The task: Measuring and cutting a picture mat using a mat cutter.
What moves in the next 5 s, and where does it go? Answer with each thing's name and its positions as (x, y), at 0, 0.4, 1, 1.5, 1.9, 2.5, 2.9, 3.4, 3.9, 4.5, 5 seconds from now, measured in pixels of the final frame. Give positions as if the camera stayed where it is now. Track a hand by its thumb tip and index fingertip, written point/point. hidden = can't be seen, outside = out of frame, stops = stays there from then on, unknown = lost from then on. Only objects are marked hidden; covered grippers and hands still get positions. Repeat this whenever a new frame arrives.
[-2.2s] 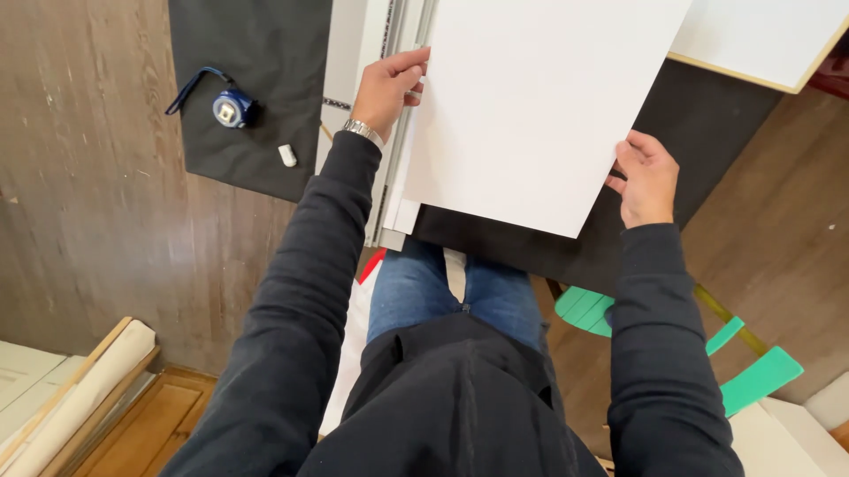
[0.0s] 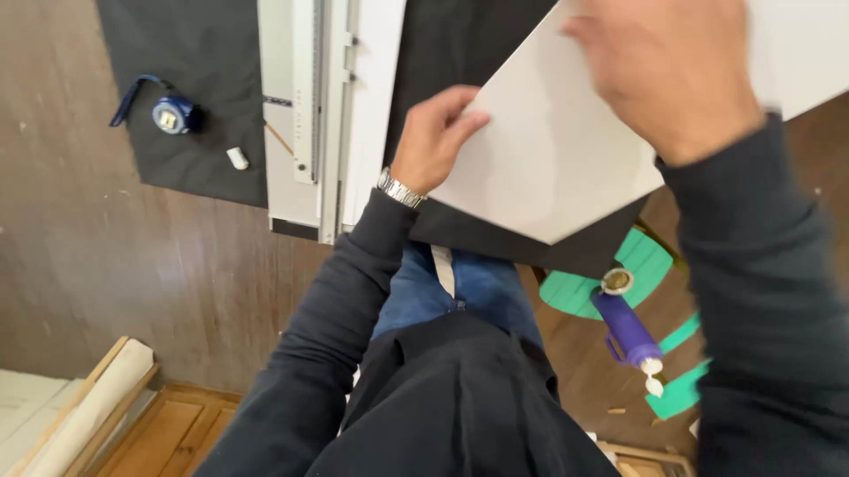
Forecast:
white mat board: (577, 133) (552, 129) (564, 143) (564, 143) (564, 143) (564, 143) (567, 147) (566, 154) (581, 138) (519, 64) (519, 64)
metal ruler arm with sliding stop: (317, 66) (317, 66) (317, 66) (317, 66) (304, 53) (275, 47) (294, 63) (307, 67) (311, 69) (493, 250) (486, 247)
left hand: (482, 114)/(486, 96) (428, 154)/(430, 140) (277, 138)/(266, 119) (281, 137)/(269, 132) (279, 129)/(267, 124) (263, 164)/(257, 155) (278, 181)/(273, 171) (284, 182)/(278, 173) (288, 182)/(282, 171) (326, 249)/(341, 239) (355, 258)/(359, 239)

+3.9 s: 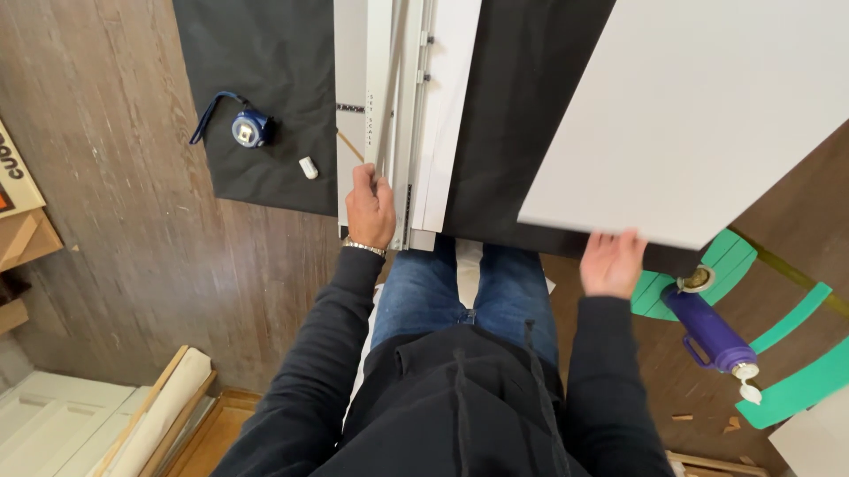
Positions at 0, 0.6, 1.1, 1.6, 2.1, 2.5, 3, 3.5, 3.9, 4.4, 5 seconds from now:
white mat board: (690, 106) (618, 36) stops
metal ruler arm with sliding stop: (393, 66) (587, 235) (580, 232) (609, 177) (519, 161) (474, 140) (470, 105) (552, 163) (543, 227) (539, 247) (546, 245)
hinged aluminum guide rail of the mat cutter: (409, 106) (409, 106) (409, 106) (393, 118) (314, 120) (272, 115) (272, 147) stops
narrow white backing board: (443, 103) (443, 103) (443, 103) (443, 103) (443, 103) (428, 104) (416, 95) (419, 116) stops
left hand: (380, 178)/(374, 168) (421, 244)/(436, 232) (448, 252)/(452, 232) (385, 190)/(352, 179) (319, 209)/(296, 187) (281, 189)/(266, 183) (287, 200)/(268, 191) (413, 242)/(408, 233) (414, 249)/(421, 247) (420, 246)/(417, 235) (415, 229)/(410, 223)
right hand: (632, 229)/(639, 212) (685, 195)/(647, 189) (637, 225)/(605, 215) (628, 158)/(599, 157) (491, 149)/(485, 147) (436, 140)/(448, 132) (433, 104)/(444, 93) (558, 143)/(527, 136) (578, 230)/(567, 218) (578, 246)/(574, 244) (578, 246)/(574, 243)

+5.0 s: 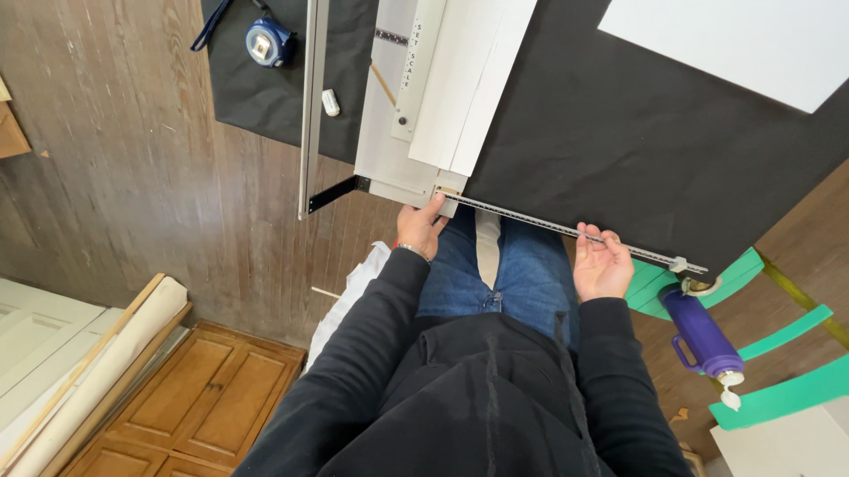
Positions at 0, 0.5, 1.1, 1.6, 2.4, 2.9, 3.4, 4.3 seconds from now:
white mat board: (740, 29) (740, 29) (740, 29) outside (642, 37) (561, 92) (531, 114) (525, 118)
hinged aluminum guide rail of the mat cutter: (313, 86) (313, 86) (313, 86) (313, 86) (313, 86) (313, 86) (315, 146) (403, 151)
left hand: (439, 195)/(433, 188) (442, 192)/(434, 185) (432, 199)/(424, 187) (413, 199)/(410, 186) (360, 163)/(359, 154) (262, 192)/(275, 182) (289, 174)/(308, 142) (391, 184)/(393, 134)
right hand: (609, 238)/(606, 235) (611, 238)/(604, 233) (622, 219)/(606, 232) outside unknown

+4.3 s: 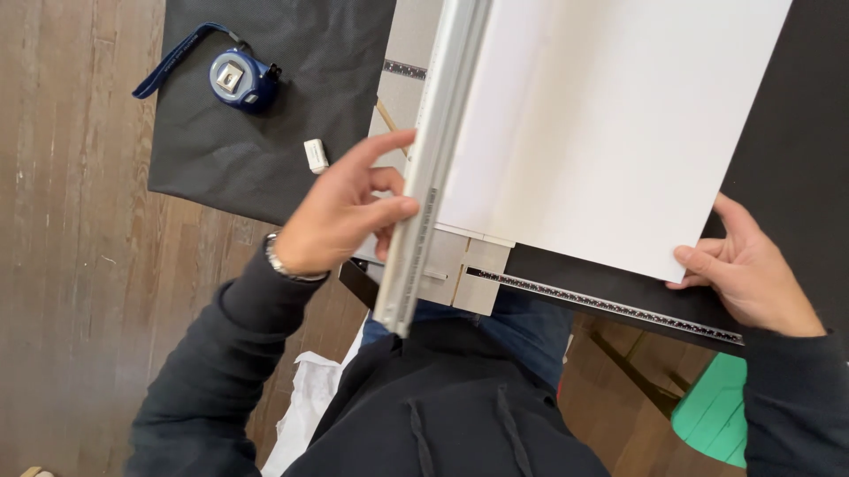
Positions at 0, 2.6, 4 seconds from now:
white mat board: (604, 106) (621, 77) (621, 116)
hinged aluminum guide rail of the mat cutter: (435, 133) (491, 137) (491, 137)
left hand: (410, 201)/(413, 130) outside (428, 210)/(426, 184)
right hand: (679, 248)/(700, 195) (685, 221)/(718, 167) (713, 189)/(745, 135)

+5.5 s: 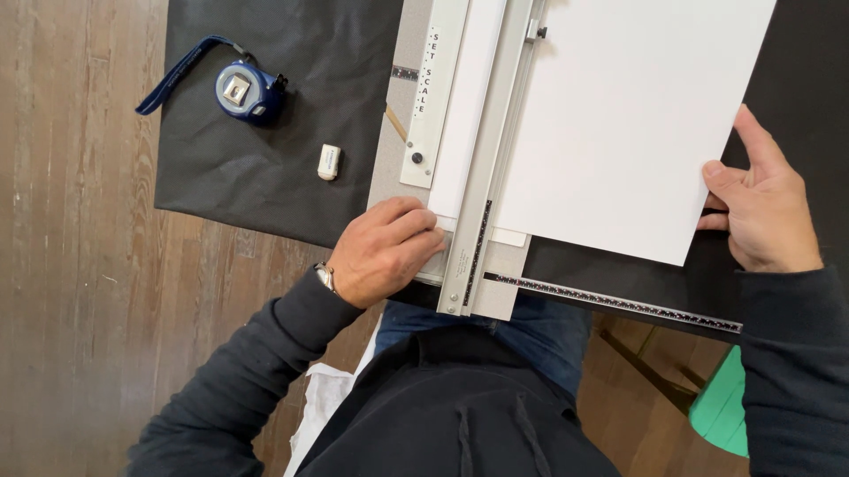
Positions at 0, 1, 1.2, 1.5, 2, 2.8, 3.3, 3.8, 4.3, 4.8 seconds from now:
white mat board: (604, 106) (603, 105) (601, 106) (601, 106) (606, 109) (596, 118) (588, 159) (575, 175) (583, 179) (589, 164)
narrow white backing board: (504, 237) (506, 237) (505, 236) (504, 237) (498, 294) stops
left hand: (436, 244)/(439, 235) (429, 247)/(444, 230) (427, 248)/(444, 229) (428, 246)/(444, 229) (430, 172)/(430, 138) (415, 162)/(421, 158) (422, 180)/(423, 175) (428, 200)/(427, 178) (429, 223)/(433, 172) (425, 210)/(427, 176)
right hand: (710, 165)/(745, 111) (707, 164)/(741, 110) (706, 164)/(738, 111) (706, 164)/(739, 112) (710, 163)/(739, 107) (693, 175)/(726, 105) (687, 209)/(721, 139) (676, 230)/(713, 164) (680, 229)/(718, 163) (711, 134)/(750, 81)

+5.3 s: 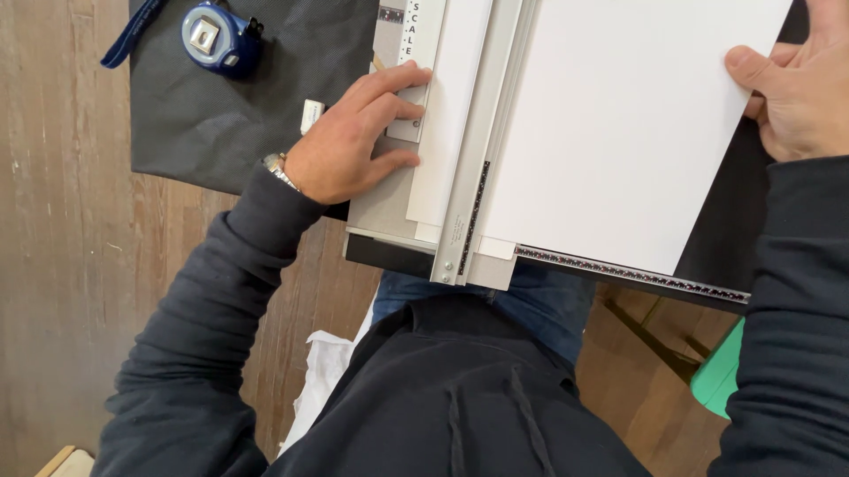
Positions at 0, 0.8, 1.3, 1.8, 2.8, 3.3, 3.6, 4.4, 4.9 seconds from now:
white mat board: (597, 106) (586, 116) (575, 126) (593, 118) (592, 114) (577, 120) (576, 125) (592, 111) (591, 112)
left hand: (413, 162)/(413, 119) (415, 171)/(418, 112) (411, 172)/(416, 112) (413, 175)/(414, 116) (411, 187)/(409, 126) stops
right hand: (735, 52)/outside (734, 53)/(740, 77) (722, 73)/(729, 90) (731, 59)/(747, 48) (731, 67)/outside (725, 66)/(735, 85) (721, 71)/(727, 89) (722, 65)/outside (724, 64)/outside

